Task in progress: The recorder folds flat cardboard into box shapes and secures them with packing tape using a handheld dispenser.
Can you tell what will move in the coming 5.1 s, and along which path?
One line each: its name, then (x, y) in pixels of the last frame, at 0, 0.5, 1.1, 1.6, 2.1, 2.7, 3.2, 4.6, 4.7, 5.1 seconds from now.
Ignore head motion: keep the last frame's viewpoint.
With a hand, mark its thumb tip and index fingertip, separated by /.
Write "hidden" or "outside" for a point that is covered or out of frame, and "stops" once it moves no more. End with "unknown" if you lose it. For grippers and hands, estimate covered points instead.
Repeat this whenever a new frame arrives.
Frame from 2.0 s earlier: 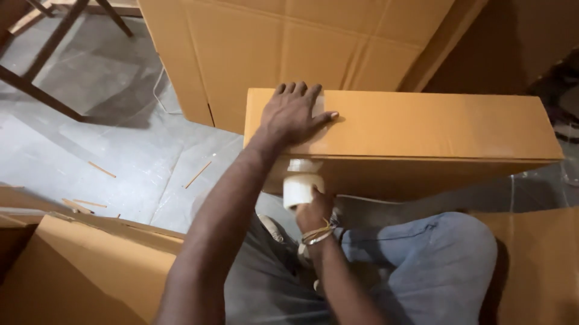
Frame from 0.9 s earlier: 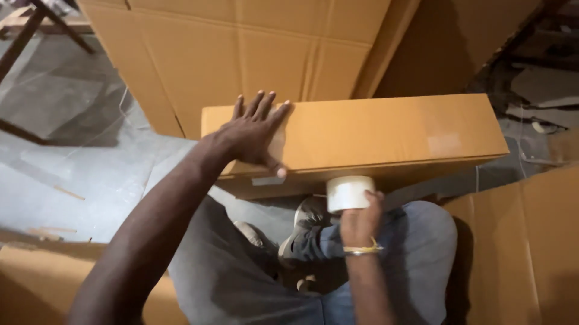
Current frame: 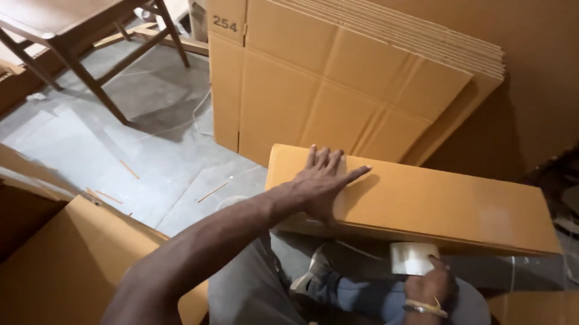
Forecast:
taped brown cardboard box: (407, 203) (292, 150) outside outside outside outside outside (250, 154) stops
clear packing tape roll: (413, 258) (400, 229) (350, 188) (314, 160) (197, 197) (206, 205) (265, 167) (461, 183) (466, 187) (427, 186)
brown cardboard carton marked 254: (321, 86) (321, 86) (321, 86) (321, 86) (321, 86) (321, 86) (321, 86) (341, 93) (340, 92) (333, 89)
left hand: (330, 228)/(368, 163) (223, 208)/(260, 41) outside outside outside outside/(154, 309) (177, 317)/(140, 280) (357, 68)/(353, 45) unknown
right hand: (430, 258)/(436, 253) (410, 258)/(415, 248) (274, 179)/(279, 177) (317, 156)/(314, 149) (184, 225)/(180, 198) (197, 212)/(199, 188) (261, 173)/(261, 151) (473, 176)/(467, 170) (476, 179)/(470, 172) (433, 180)/(426, 176)

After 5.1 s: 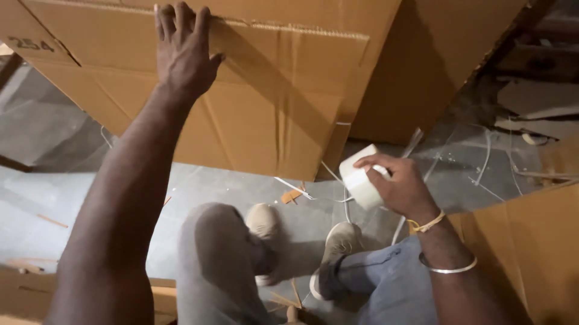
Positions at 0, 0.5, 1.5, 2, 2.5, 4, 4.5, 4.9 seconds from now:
clear packing tape roll: (365, 177) (336, 199) (362, 232) (403, 299) (365, 312) hidden hidden hidden
brown cardboard carton marked 254: (208, 95) (162, 135) hidden hidden (324, 168) (236, 197) (219, 232) (201, 222)
left hand: (222, 59)/(205, 11) (191, 107)/(166, 91) unknown
right hand: (369, 169)/(362, 164) (336, 189)/(328, 186) (363, 233)/(357, 222) (400, 296)/(409, 282) (347, 310)/(346, 298) (286, 227)/(308, 204) (300, 222)/(307, 213) (292, 247)/(293, 236)

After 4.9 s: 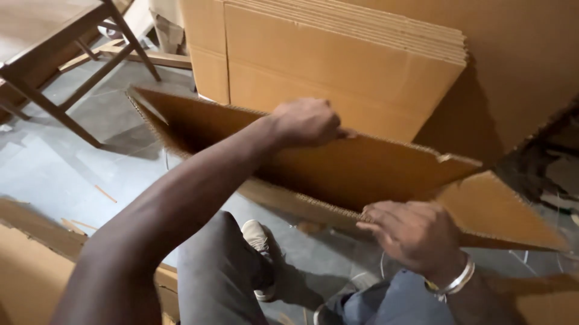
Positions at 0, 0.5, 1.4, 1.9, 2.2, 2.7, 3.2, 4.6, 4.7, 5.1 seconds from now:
brown cardboard carton marked 254: (321, 176) (329, 178) (304, 168) (323, 175) (309, 184) (314, 179) (307, 169) (308, 180) (310, 181) (317, 189)
left hand: (352, 138)/(323, 137) (410, 156)/(388, 150) (364, 113)/(344, 101) (241, 106)/(226, 115) (259, 172)/(226, 174) (262, 121)/(243, 120) (162, 94)/(147, 73) (208, 127)/(190, 128) (206, 131)/(192, 132) (198, 145)/(189, 141)
right hand: (366, 225)/(369, 215) (320, 218)/(326, 202) (414, 192)/(451, 176) (406, 202)/(445, 186) (485, 218)/(489, 195) (361, 217)/(402, 211) (362, 180)/(394, 188) (430, 185)/(464, 166) (435, 180)/(461, 173) (428, 186)/(488, 171)

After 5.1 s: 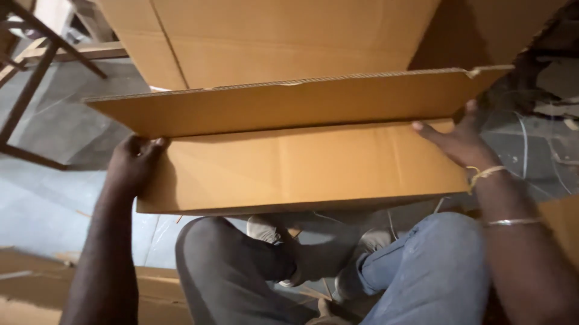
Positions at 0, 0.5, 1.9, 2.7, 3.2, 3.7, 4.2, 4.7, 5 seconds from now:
clear packing tape roll: hidden hidden hidden hidden hidden hidden (438, 273) (467, 123) (429, 117)
brown cardboard carton marked 254: (303, 158) (305, 167) (332, 160) (326, 156) (339, 157) (348, 150) (345, 152) (331, 162) (309, 135)
left hand: (161, 140)/(150, 137) (169, 142)/(162, 136) (346, 207)/(368, 136) (346, 202)/(365, 135) (343, 206)/(365, 136) (350, 190)/(371, 124) (352, 197)/(369, 132) (355, 195)/(369, 133) (370, 156)/(359, 119)
right hand: (417, 129)/(475, 100) (385, 71)/(402, 84) (417, 147)/(414, 115) (415, 123)/(428, 95) (426, 156)/(454, 116) (466, 274)/(464, 274) (488, 258)/(480, 246) (518, 115)/(506, 113) (458, 103)/(452, 101)

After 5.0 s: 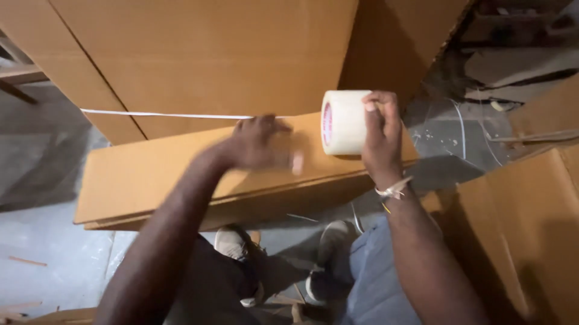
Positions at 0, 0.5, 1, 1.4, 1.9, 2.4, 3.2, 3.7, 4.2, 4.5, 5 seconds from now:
clear packing tape roll: (348, 122) (352, 114) (338, 116) (358, 196) (347, 169) (346, 170) (350, 170) (344, 169) (351, 166) (351, 196) (346, 197)
brown cardboard carton marked 254: (244, 176) (244, 176) (244, 176) (244, 176) (244, 176) (244, 176) (223, 166) (222, 172) (236, 173) (242, 169) (238, 167)
left hand: (297, 167)/(288, 129) (321, 49)/(338, 53) (345, 82)/(344, 90) (330, 75)/(328, 84) (323, 93)/(310, 88) (320, 108)/(306, 96) (343, 83)/(337, 91) (303, 120)/(292, 91) (290, 194)/(301, 118) (291, 189)/(301, 110) (296, 185)/(302, 108)
right hand: (371, 107)/(367, 105) (377, 105)/(372, 102) (340, 104)/(373, 70) (374, 209)/(387, 179) (367, 162)/(373, 142) (366, 165)/(375, 144) (373, 168)/(380, 147) (366, 164)/(370, 144) (363, 150)/(357, 125) (351, 166)/(357, 156) (360, 186)/(373, 177)

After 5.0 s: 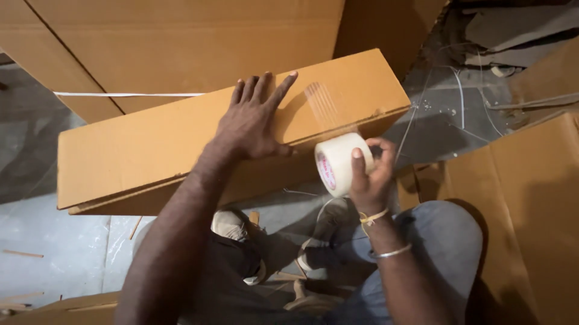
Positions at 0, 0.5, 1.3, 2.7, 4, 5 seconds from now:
clear packing tape roll: (343, 164) (321, 191) (333, 202) (316, 175) (391, 160) (294, 237)
brown cardboard carton marked 254: (231, 143) (224, 143) (224, 143) (227, 147) (292, 135) (345, 132)
left hand: (292, 156)/(292, 73) (379, 168)/(375, 159) (342, 161)/(338, 160) (331, 117)/(308, 80) (151, 170)/(150, 176) (251, 75)/(245, 75)
right hand: (357, 152)/(369, 142) (334, 164)/(345, 148) (339, 174)/(333, 174) (332, 166)/(338, 157) (408, 160)/(435, 144) (303, 235)/(307, 186)

